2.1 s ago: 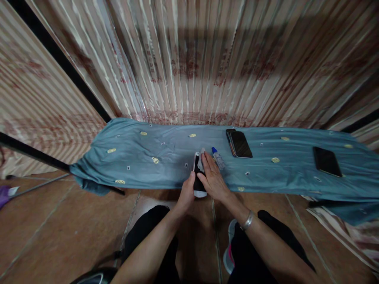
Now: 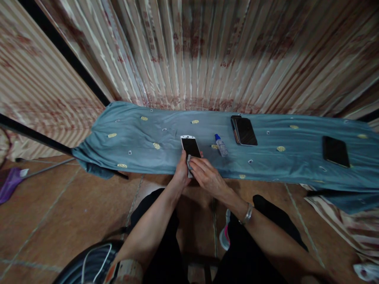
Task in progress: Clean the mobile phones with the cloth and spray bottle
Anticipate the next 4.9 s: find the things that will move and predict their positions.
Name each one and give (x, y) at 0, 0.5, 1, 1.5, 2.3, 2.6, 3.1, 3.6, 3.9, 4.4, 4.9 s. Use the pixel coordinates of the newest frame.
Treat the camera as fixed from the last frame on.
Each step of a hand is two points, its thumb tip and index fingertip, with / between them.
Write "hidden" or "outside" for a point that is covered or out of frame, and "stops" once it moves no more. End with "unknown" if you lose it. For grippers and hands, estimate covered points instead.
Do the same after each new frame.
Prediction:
white smartphone: (191, 150) (188, 152) (191, 152) (193, 153) (204, 164) (205, 163) (205, 159) (199, 155) (193, 150) (191, 149) (197, 152)
small grey cleaning cloth: (189, 165) (198, 165) (192, 168) (192, 167) (202, 151) (203, 149) (210, 150) (205, 156) (198, 159) (197, 164) (201, 159)
left hand: (185, 150)/(200, 150) (180, 149)/(195, 149) (183, 152)/(200, 152) (184, 151)/(201, 158) (207, 160)/(211, 156) (207, 160)/(212, 159) (202, 156)/(210, 161) (195, 153)/(201, 153) (187, 147)/(196, 151) (183, 145)/(196, 149) (189, 147)/(201, 151)
right hand: (194, 170)/(185, 162) (201, 167)/(193, 161) (196, 172)/(188, 166) (194, 171)/(186, 161) (205, 151)/(199, 142) (206, 150)/(201, 139) (211, 150)/(206, 142) (205, 154)/(202, 145) (201, 159)/(197, 150) (201, 164)/(194, 157) (204, 160)/(199, 154)

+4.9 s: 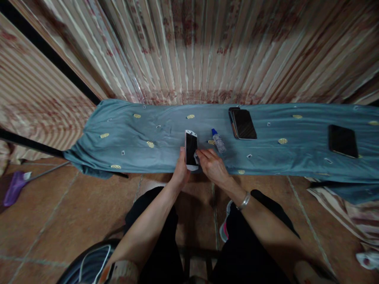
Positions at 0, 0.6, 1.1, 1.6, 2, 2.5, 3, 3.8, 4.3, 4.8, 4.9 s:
white smartphone: (191, 150) (197, 155) (196, 154) (195, 154) (194, 154) (190, 151) (189, 150) (195, 151) (199, 155) (203, 159) (204, 160)
small grey cleaning cloth: (197, 156) (192, 150) (201, 145) (204, 146) (200, 149) (194, 153) (189, 162) (192, 164) (200, 147) (203, 145) (203, 144)
right hand: (200, 157)/(194, 152) (197, 161)/(188, 151) (206, 150)/(198, 139) (207, 151)/(200, 139) (203, 154)/(196, 144) (199, 163)/(189, 153) (196, 172)/(185, 161) (196, 168)/(186, 159) (205, 153)/(196, 143) (207, 149)/(200, 136) (207, 149)/(201, 136)

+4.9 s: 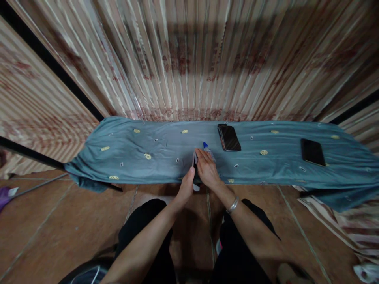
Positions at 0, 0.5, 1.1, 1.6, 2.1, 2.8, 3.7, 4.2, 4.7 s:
white smartphone: (196, 170) (193, 165) (179, 161) (179, 159) (179, 162) (186, 147) (181, 148) (190, 153) (196, 163)
small grey cleaning cloth: (195, 156) (196, 154) (185, 167) (189, 175) (180, 172) (187, 158) (175, 155) (186, 152) (198, 147)
left hand: (194, 166)/(201, 169) (194, 164)/(197, 161) (174, 160)/(182, 160) (172, 155)/(184, 155) (169, 156)/(185, 161) (179, 148)/(192, 152) (169, 151)/(185, 147) (181, 155)/(190, 152) (190, 156)/(197, 153)
right hand: (199, 160)/(194, 149) (197, 157)/(193, 149) (187, 169)/(181, 161) (191, 177)/(183, 174) (183, 178)/(173, 171) (189, 160)/(181, 152) (177, 162)/(171, 149) (187, 160)/(183, 147) (199, 151)/(198, 141)

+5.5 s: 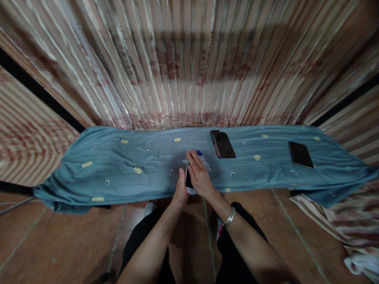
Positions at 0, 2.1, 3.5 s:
white smartphone: (189, 177) (182, 167) (185, 176)
left hand: (180, 167)/(188, 161) (173, 171)/(182, 170) (175, 170)/(189, 169)
right hand: (189, 166)/(186, 153) (183, 188)/(171, 175) (188, 170)/(192, 155)

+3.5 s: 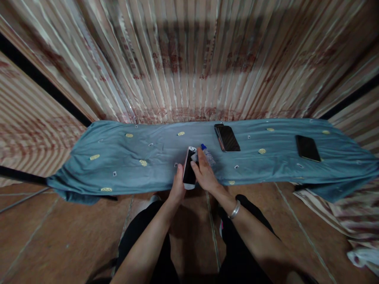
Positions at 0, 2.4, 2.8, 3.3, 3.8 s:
white smartphone: (189, 168) (177, 159) (171, 159) (171, 159) (182, 164)
small grey cleaning cloth: (194, 159) (182, 172) (180, 171) (180, 180) (188, 167)
left hand: (180, 162)/(193, 161) (164, 158)/(182, 159) (159, 159)/(175, 156) (161, 159)/(173, 155) (174, 162)/(183, 160)
right hand: (192, 162)/(197, 148) (171, 201)/(169, 175) (170, 200)/(170, 174) (177, 190)/(182, 166) (184, 174)/(188, 155)

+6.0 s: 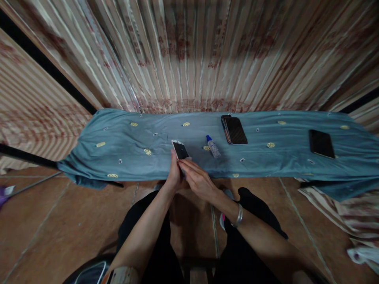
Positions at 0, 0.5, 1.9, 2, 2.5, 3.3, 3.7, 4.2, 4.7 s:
white smartphone: (181, 152) (180, 154) (186, 153) (186, 153) (189, 155) (189, 164) (193, 165) (189, 162) (184, 159)
small grey cleaning cloth: (187, 161) (184, 164) (196, 161) (196, 161) (196, 162) (189, 150) (194, 150) (197, 155) (189, 150)
left hand: (172, 149)/(191, 155) (169, 147)/(185, 151) (178, 150)/(180, 146) (180, 151)/(177, 145) (194, 159)/(189, 150) (189, 155)/(193, 152) (193, 158)/(198, 160) (182, 156)/(194, 154) (178, 155)/(190, 151)
right hand: (186, 174)/(175, 162) (186, 169)/(179, 162) (196, 155)/(195, 155) (196, 155)/(194, 155) (196, 155)/(192, 153) (192, 163)/(186, 148) (197, 156)/(193, 142) (197, 157)/(193, 145) (190, 167)/(184, 154)

